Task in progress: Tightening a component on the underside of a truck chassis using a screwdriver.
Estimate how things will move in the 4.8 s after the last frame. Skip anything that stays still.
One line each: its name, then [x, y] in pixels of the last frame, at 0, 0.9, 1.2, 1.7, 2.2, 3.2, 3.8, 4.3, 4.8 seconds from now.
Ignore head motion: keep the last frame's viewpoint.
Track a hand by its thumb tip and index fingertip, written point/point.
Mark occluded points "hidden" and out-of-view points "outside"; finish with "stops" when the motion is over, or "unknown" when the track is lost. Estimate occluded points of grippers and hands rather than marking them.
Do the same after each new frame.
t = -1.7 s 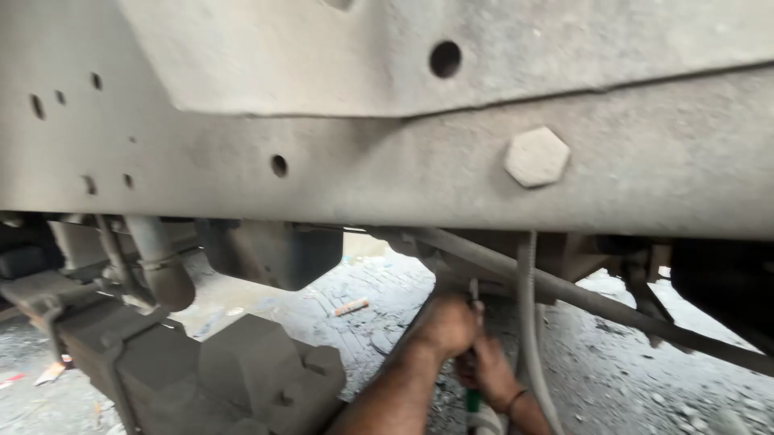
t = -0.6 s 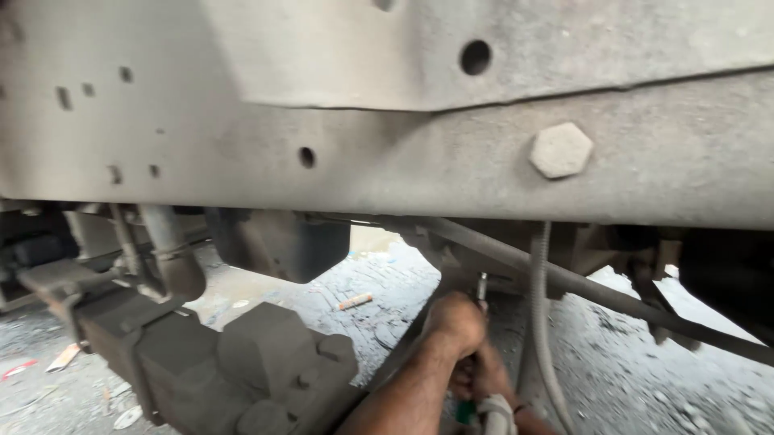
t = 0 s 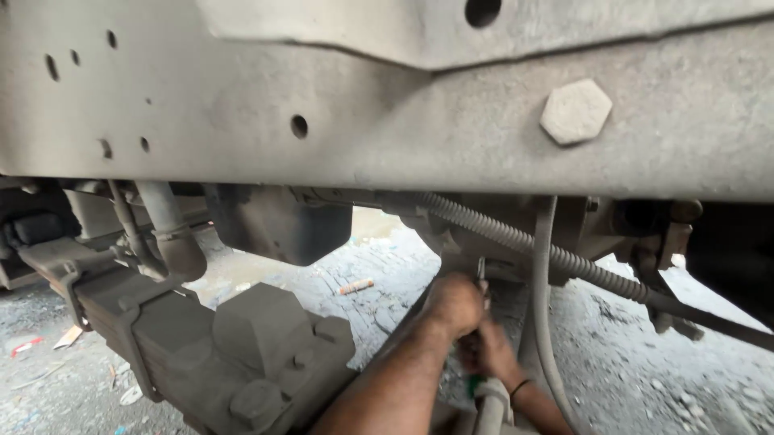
green-handled screwdriver: [478, 327] [460, 338] [484, 322] [483, 327] [478, 329] [471, 323] [469, 318] [460, 320] [472, 315]
left hand: [487, 290]/[480, 306] [476, 269]/[471, 299] [486, 271]/[483, 288] [489, 293]/[473, 294] [483, 285]/[470, 300] [490, 280]/[476, 296] [485, 273]/[470, 293] [475, 264]/[464, 286] [482, 263]/[473, 278]
right hand: [488, 307]/[482, 341] [474, 297]/[467, 347] [485, 298]/[480, 339] [489, 300]/[485, 340] [484, 311]/[484, 348] [478, 304]/[477, 341] [478, 295]/[475, 331] [466, 299]/[465, 336] [480, 290]/[478, 333]

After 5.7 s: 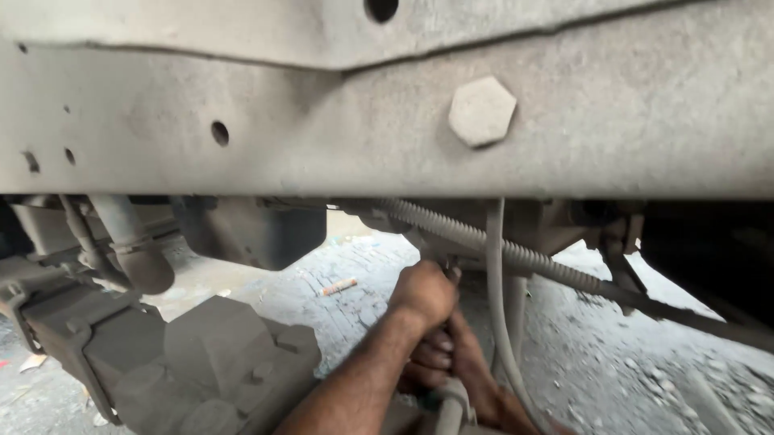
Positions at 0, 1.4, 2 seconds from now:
left hand: [458, 269]/[444, 291] [462, 273]/[455, 306] [454, 298]/[443, 310]
right hand: [453, 297]/[455, 346] [460, 302]/[447, 343] [447, 319]/[439, 339]

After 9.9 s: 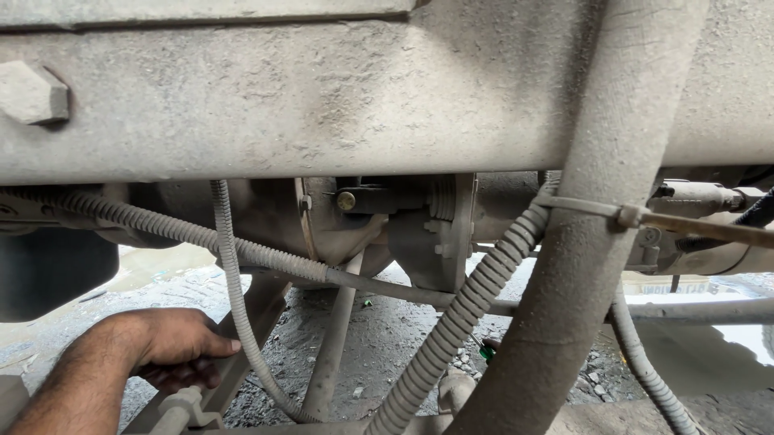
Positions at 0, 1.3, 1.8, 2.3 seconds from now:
left hand: [237, 346]/[214, 380] [244, 336]/[222, 366] [241, 335]/[220, 367] [246, 329]/[229, 357]

